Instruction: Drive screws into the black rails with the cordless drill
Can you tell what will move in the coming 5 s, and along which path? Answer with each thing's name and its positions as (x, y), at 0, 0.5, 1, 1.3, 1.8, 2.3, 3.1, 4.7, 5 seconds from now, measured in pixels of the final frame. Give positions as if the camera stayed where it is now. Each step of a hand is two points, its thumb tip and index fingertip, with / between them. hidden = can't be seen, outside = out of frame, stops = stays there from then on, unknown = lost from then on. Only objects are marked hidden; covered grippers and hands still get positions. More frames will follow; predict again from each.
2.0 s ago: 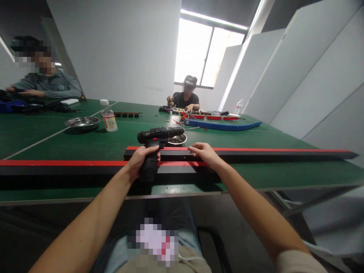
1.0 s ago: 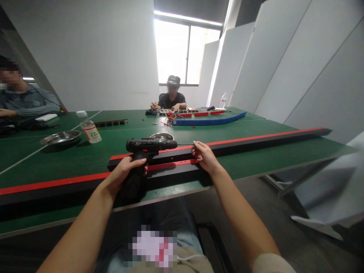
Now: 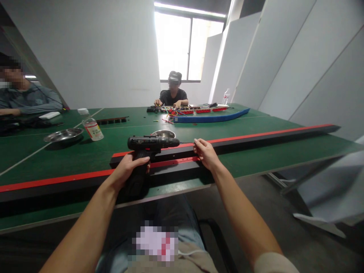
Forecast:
black cordless drill: (144, 151) (127, 139) (153, 127) (166, 121) (166, 122) (131, 137) (141, 148) (134, 146) (141, 148)
long black rail with red top: (97, 182) (97, 182) (97, 182) (97, 182) (97, 182) (99, 184) (78, 186) (82, 184) (82, 184)
left hand: (150, 158)/(148, 162) (129, 152)/(130, 145) unknown
right hand: (194, 139)/(197, 146) (192, 142)/(192, 147) (191, 143)/(192, 148) (192, 143)/(192, 148) (200, 140)/(199, 146) (205, 146)/(202, 149) (175, 152)/(176, 157) unknown

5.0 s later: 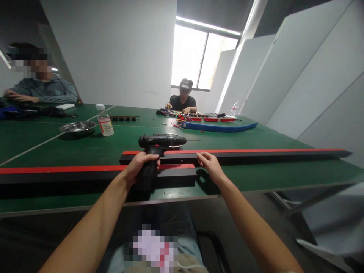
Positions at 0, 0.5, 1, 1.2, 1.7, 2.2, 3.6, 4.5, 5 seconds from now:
black cordless drill: (153, 149) (162, 156) (162, 157) (162, 156) (165, 152) (167, 149) (176, 135) (194, 126) (192, 126)
left hand: (159, 156)/(159, 161) (165, 165)/(163, 165) (166, 166)/(163, 164) (166, 167)/(163, 165) (168, 164)/(163, 165) (170, 163)/(167, 160) (173, 141)/(169, 135) (183, 137)/(179, 123) (181, 139)/(181, 127)
right hand: (196, 154)/(198, 160) (209, 160)/(209, 167) (210, 160)/(210, 167) (209, 160)/(210, 167) (208, 160)/(209, 168) (209, 161)/(209, 167) (195, 168)/(193, 169) stops

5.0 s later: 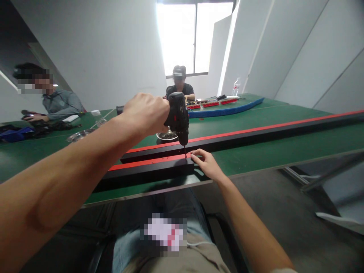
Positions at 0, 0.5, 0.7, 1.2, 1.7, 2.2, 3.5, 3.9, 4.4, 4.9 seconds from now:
black cordless drill: (177, 114) (141, 137) (129, 144) (116, 146) (117, 147) (117, 146) (123, 148) (123, 148) (102, 133) (96, 127)
left hand: (168, 130)/(166, 118) (141, 147)/(139, 140) (136, 151)/(133, 154) (125, 151)/(126, 155) (125, 151)/(126, 155) (126, 152)/(126, 154) (129, 156)/(130, 159) (129, 156)/(131, 159) (109, 144)/(106, 143) (96, 136)/(90, 134)
right hand: (191, 156)/(190, 158) (188, 143)/(190, 144) (174, 131)/(176, 132) (164, 139)/(165, 135) (166, 137)/(167, 136) (169, 133)/(169, 132) (172, 132)/(175, 140) (171, 133)/(174, 141) (169, 134)/(174, 138) (170, 137)/(169, 137)

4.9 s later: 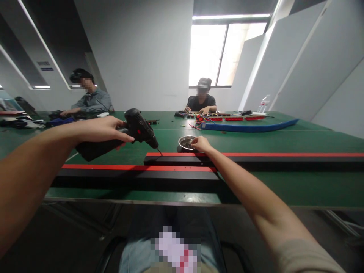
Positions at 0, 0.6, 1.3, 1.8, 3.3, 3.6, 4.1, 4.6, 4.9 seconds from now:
black cordless drill: (133, 128) (159, 119) (158, 120) (138, 124) (162, 151) (162, 151) (161, 150) (162, 143) (168, 132)
left hand: (133, 136)/(126, 134) (151, 129)/(147, 122) (151, 129)/(146, 122) (141, 135)/(139, 133) (169, 155)/(167, 157) (169, 155)/(167, 158) (170, 156)/(168, 159) (170, 151)/(163, 156) (175, 143)/(168, 145)

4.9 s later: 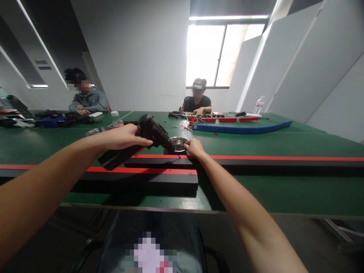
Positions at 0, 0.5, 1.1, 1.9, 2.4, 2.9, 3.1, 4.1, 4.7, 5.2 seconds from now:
black cordless drill: (144, 133) (177, 122) (174, 121) (115, 126) (135, 148) (133, 150) (134, 149) (135, 150) (136, 151) (138, 153)
long black rail with red top: (257, 163) (257, 163) (266, 163) (245, 161) (224, 162) stops
left hand: (152, 145)/(146, 147) (168, 134)/(170, 120) (167, 129)/(163, 120) (124, 135)/(115, 138) (142, 149)/(142, 155) (140, 151)/(141, 154) (141, 151)/(142, 155) (141, 152)/(142, 156) (142, 154)/(143, 159) (144, 156)/(144, 160)
right hand: (184, 145)/(184, 148) (211, 153)/(215, 153) (215, 169)/(219, 157) (188, 164)/(191, 157) (169, 165)/(178, 162) (174, 150)/(175, 146) (175, 150)/(176, 148) (175, 142)/(175, 146) (182, 146)/(182, 150) (189, 141)/(190, 149)

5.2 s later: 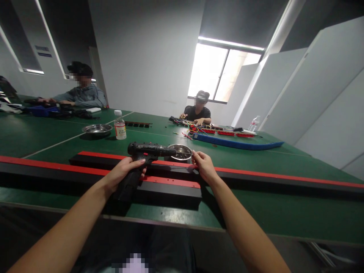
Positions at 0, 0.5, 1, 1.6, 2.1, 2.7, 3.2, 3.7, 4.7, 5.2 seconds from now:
black cordless drill: (141, 157) (141, 157) (141, 157) (139, 148) (138, 137) (172, 125) (171, 125) (133, 144) (127, 152) (124, 151)
long black rail with red top: (225, 174) (225, 174) (225, 174) (225, 174) (225, 174) (225, 174) (225, 174) (225, 174) (189, 171) (188, 169)
left hand: (147, 161)/(145, 165) (146, 162)/(145, 166) (146, 162)/(145, 167) (146, 155)/(142, 159) (143, 145)/(137, 144) (164, 132)/(162, 125) (163, 135)/(161, 125) (135, 156)/(128, 152) (135, 159)/(133, 164) (131, 159)/(130, 164)
right hand: (193, 151)/(193, 159) (193, 151)/(194, 159) (192, 151)/(194, 160) (189, 152)/(191, 159) (185, 156)/(186, 159) (186, 155)/(188, 158) (183, 154)/(184, 153) (200, 158)/(200, 157) (191, 179)/(199, 174) (179, 151)/(179, 150)

